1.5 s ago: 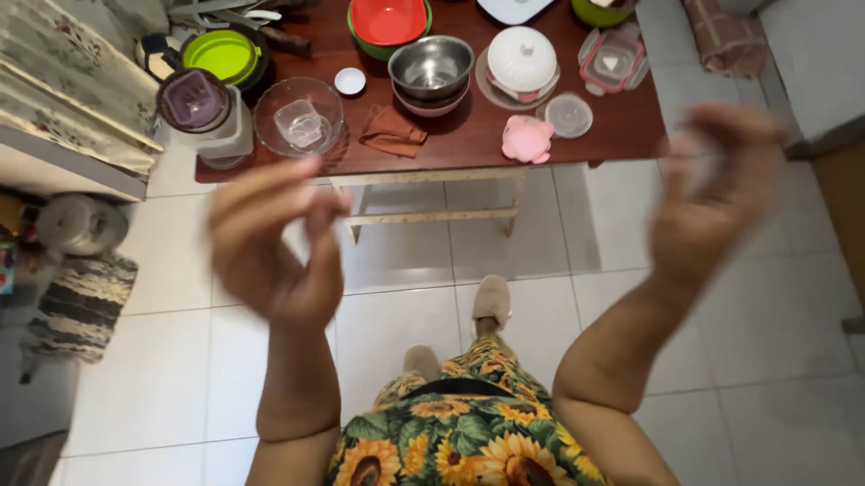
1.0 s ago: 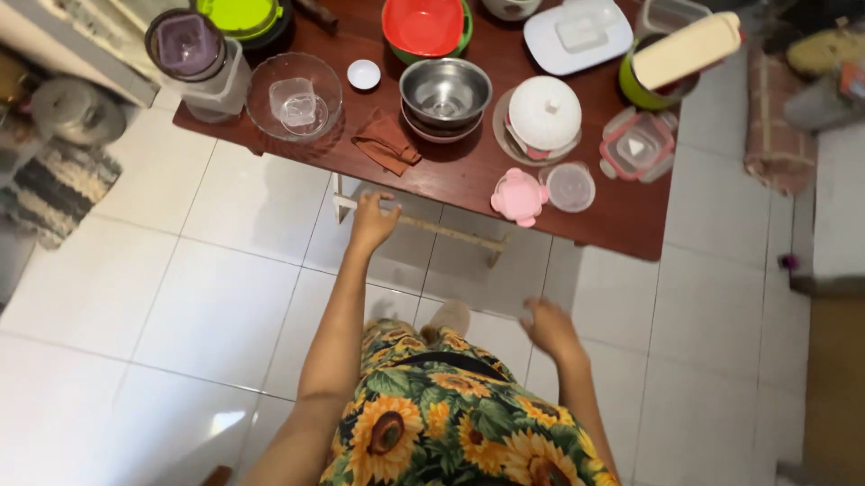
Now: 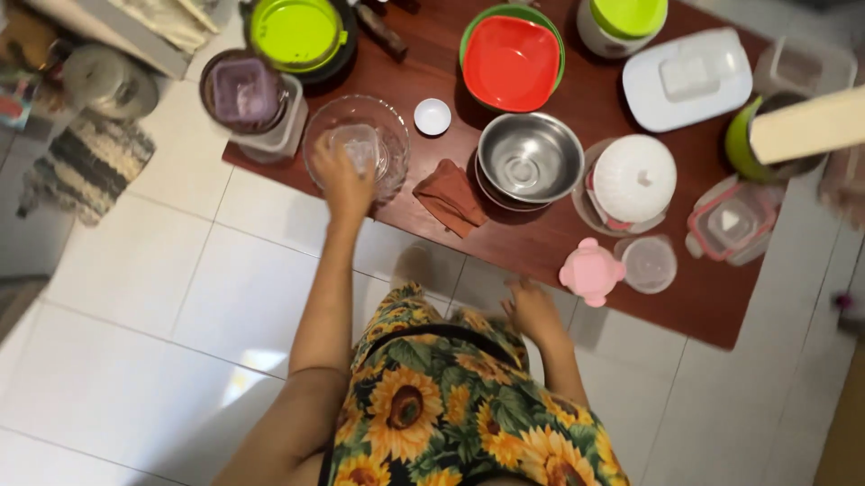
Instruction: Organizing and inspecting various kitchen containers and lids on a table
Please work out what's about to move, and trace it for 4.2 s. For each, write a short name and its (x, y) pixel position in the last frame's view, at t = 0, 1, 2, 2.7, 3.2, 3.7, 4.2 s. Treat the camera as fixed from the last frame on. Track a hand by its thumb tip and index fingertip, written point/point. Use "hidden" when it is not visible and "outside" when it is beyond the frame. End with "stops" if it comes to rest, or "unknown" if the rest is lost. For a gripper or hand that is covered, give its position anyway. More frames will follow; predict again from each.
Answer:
small clear square container: (354, 149) (380, 162) (651, 254) (782, 248) (775, 250) (761, 253) (746, 256)
small clear square lid: (731, 221) (731, 221) (732, 217) outside (784, 250) (772, 253) (754, 253)
pink clip lid: (591, 271) (599, 275) (629, 274) stops
left hand: (368, 160)/(345, 138) (347, 168)/(340, 165) (616, 240)/(613, 237) (708, 205)/(694, 214) (786, 205)/(721, 199) (758, 265)/(730, 208) (716, 234)/(726, 224)
right hand: (499, 298)/(502, 278) (610, 281)/(609, 282) (690, 226)/(726, 188) (807, 285)/(857, 239) (729, 288)/(776, 218) (802, 234)/(749, 207) (777, 253)/(736, 227)

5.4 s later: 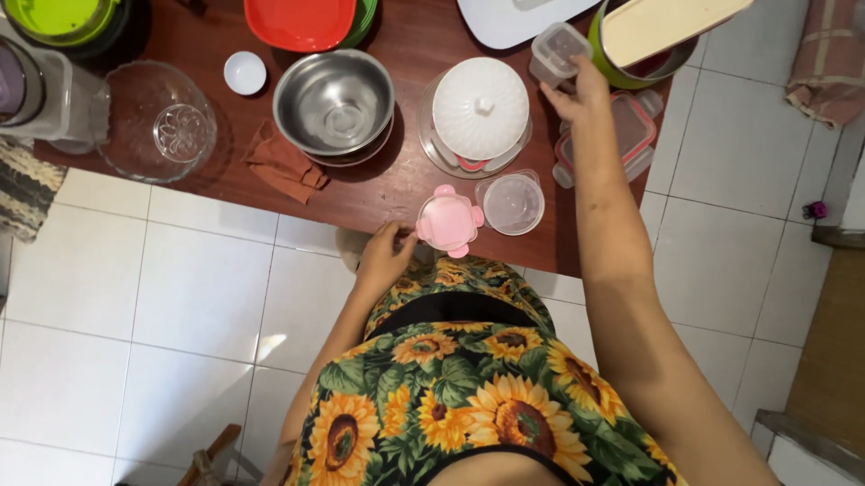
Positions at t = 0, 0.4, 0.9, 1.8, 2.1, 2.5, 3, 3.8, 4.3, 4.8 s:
small clear square container: (558, 54) (550, 85) stops
small clear square lid: (561, 50) (551, 83) stops
pink clip lid: (449, 221) (449, 221) (437, 230) (435, 246) stops
small clear round lid: (447, 220) (447, 220) (435, 224) (378, 203) (379, 201) (375, 209) stops
frosted round lid: (514, 204) (514, 204) (514, 204) (501, 216) (502, 218) (555, 225) (559, 230) (554, 246) stops
clear rectangular lid: (510, 197) (510, 197) (510, 197) (510, 197) (510, 197) (510, 197) (510, 197) (499, 224) (489, 202) (405, 230)
left hand: (414, 235)/(414, 231) (423, 229)/(413, 223) (413, 224)/(412, 218) (359, 215)/(354, 208) (363, 212)/(354, 206) (366, 213)/(358, 209) (363, 212)/(356, 208) (362, 228)/(359, 225) (406, 231)/(420, 221) (384, 239)/(384, 229)
right hand: (571, 54)/(571, 57) (563, 117)/(564, 115) (446, 253)/(450, 204) (481, 249)/(504, 181) (489, 254)/(498, 186) (534, 256)/(565, 190) (507, 255)/(529, 187) (503, 254)/(489, 202) (464, 246)/(512, 163) (413, 292)/(427, 198)

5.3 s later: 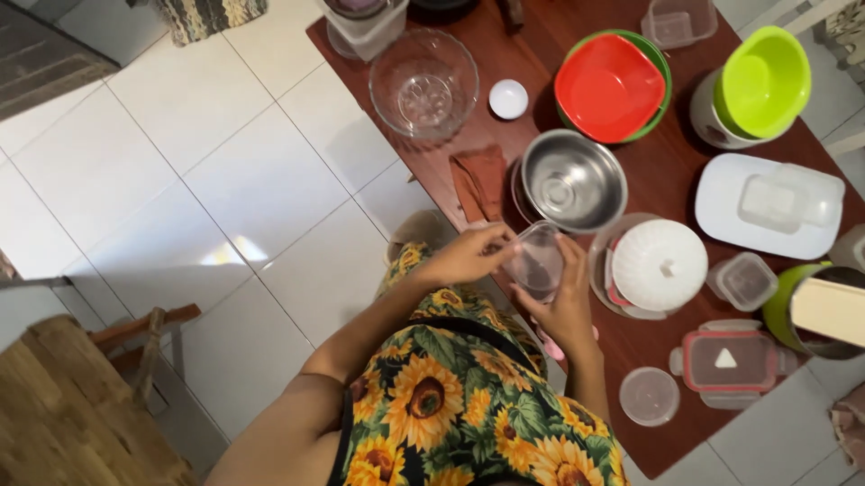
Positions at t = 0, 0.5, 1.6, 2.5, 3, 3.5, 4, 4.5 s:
clear rectangular lid: (537, 259) (523, 190) (464, 168) (460, 166) (459, 169) (463, 170) stops
left hand: (517, 249)/(518, 240) (344, 17)/(340, 5) outside outside outside outside outside outside
right hand: (512, 288)/(557, 237) (485, 220)/(532, 171) (446, 194)/(476, 149) (443, 193)/(472, 148) (443, 197)/(471, 153) (446, 197)/(474, 152) (446, 195)/(475, 150) (447, 189)/(476, 147)

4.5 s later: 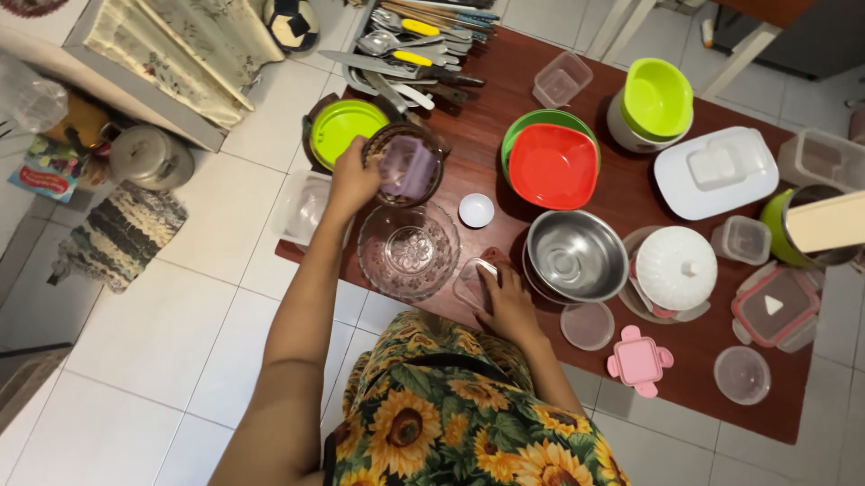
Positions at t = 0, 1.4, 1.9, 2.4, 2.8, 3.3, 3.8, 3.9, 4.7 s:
clear rectangular lid: (477, 285) (478, 282) (478, 280) (477, 262) (475, 264) (477, 267) (501, 281) stops
brown patterned bowl: (403, 165) (464, 164) stops
purple square container: (407, 166) (465, 164) (465, 162) (465, 161) (466, 162) (456, 162) (519, 206) (560, 239) (655, 370)
left hand: (374, 156)/(372, 146) (443, 150)/(441, 141) (444, 150)/(442, 138) (445, 150)/(442, 132) (455, 155)/(442, 139) (444, 152)/(432, 137) (498, 192)/(486, 194) (539, 217)/(527, 218) (639, 346)/(648, 345)
right hand: (476, 314)/(479, 266) (476, 313)/(479, 268) (475, 312)/(480, 266) (466, 290)/(480, 250) (461, 292)/(478, 253) (457, 305)/(467, 268) (511, 340)/(510, 313) (545, 347)/(544, 319) (658, 411)/(678, 366)

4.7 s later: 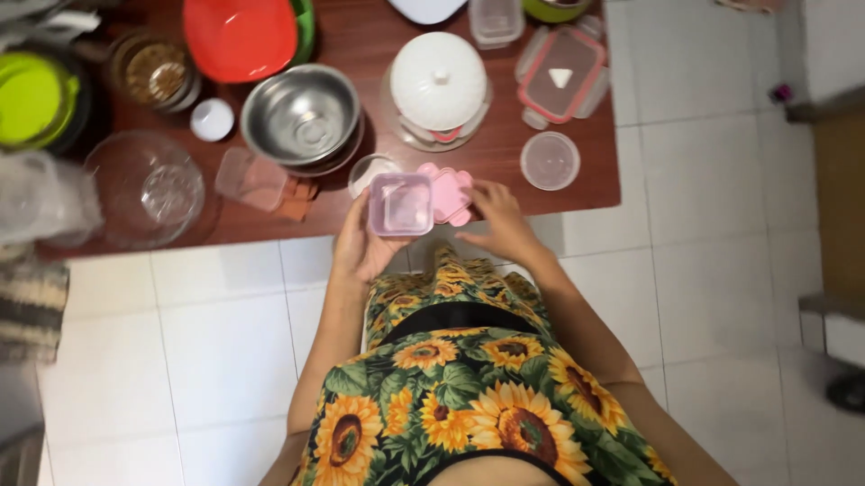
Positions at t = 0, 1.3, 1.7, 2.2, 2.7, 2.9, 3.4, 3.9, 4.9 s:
pink clip lid: (447, 194) (466, 170) (459, 110) (342, 127) (321, 119) (321, 119) (322, 120) (339, 164) (405, 211)
purple square container: (401, 204) (373, 128) (347, 108) (311, 106) (292, 106) (291, 107) (294, 109) (325, 158) (392, 200)
left hand: (368, 188)/(395, 183) (334, 115)/(369, 99) (285, 93)/(317, 76) (300, 154)/(269, 84) (285, 141)/(232, 86) (285, 138)/(227, 85) (290, 144)/(225, 80) (335, 188)/(289, 118) (412, 232)/(384, 168)
right hand: (458, 240)/(459, 190) (466, 182)/(475, 173) (493, 110)/(502, 97) (389, 114)/(391, 94) (359, 102)/(357, 78) (357, 101)/(354, 73) (352, 98)/(352, 74) (359, 84)/(309, 80) (417, 139)/(362, 163)

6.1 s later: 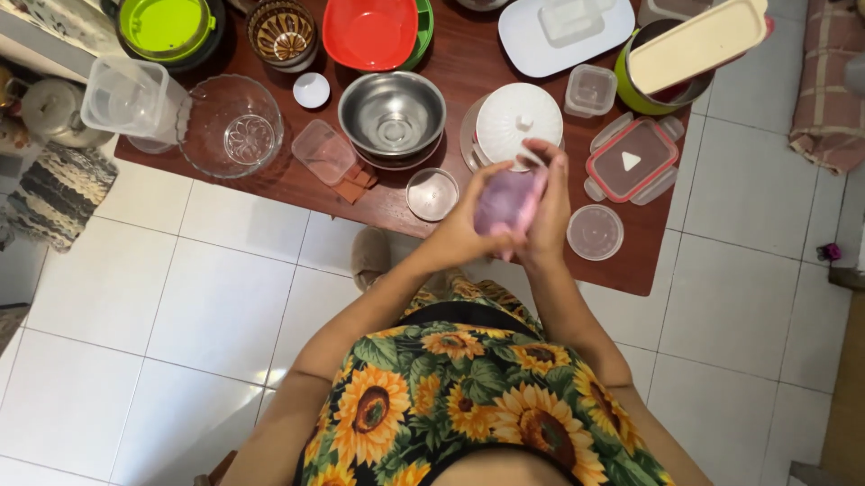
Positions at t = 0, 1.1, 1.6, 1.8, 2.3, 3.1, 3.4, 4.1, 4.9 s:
pink clip lid: (528, 207) (498, 189) (473, 212) (483, 212) (508, 47) (497, 71) stops
purple square container: (504, 204) (480, 193) (460, 215) (470, 211) (502, 52) (492, 75) stops
clear square-rimmed plastic tub: (126, 97) (126, 97) (126, 97) (126, 97) (126, 97) (126, 97) (153, 111) (58, 79) (84, 204)
left hand: (514, 241)/(501, 163) (438, 158)/(497, 175) (447, 198)/(481, 209) (426, 215)/(465, 226) (365, 212)/(397, 209) (175, 149)/(172, 139) (173, 117)/(161, 99) (83, 94)/(81, 93) (134, 217)/(131, 218)
right hand: (559, 159)/(533, 147) (469, 239)/(492, 137) (446, 249)/(468, 175) (455, 231)/(466, 179) (483, 72)/(526, 22) (481, 104)/(512, 32) (503, 108)/(540, 52) (421, 65)/(419, 44) (219, 166)/(217, 161)

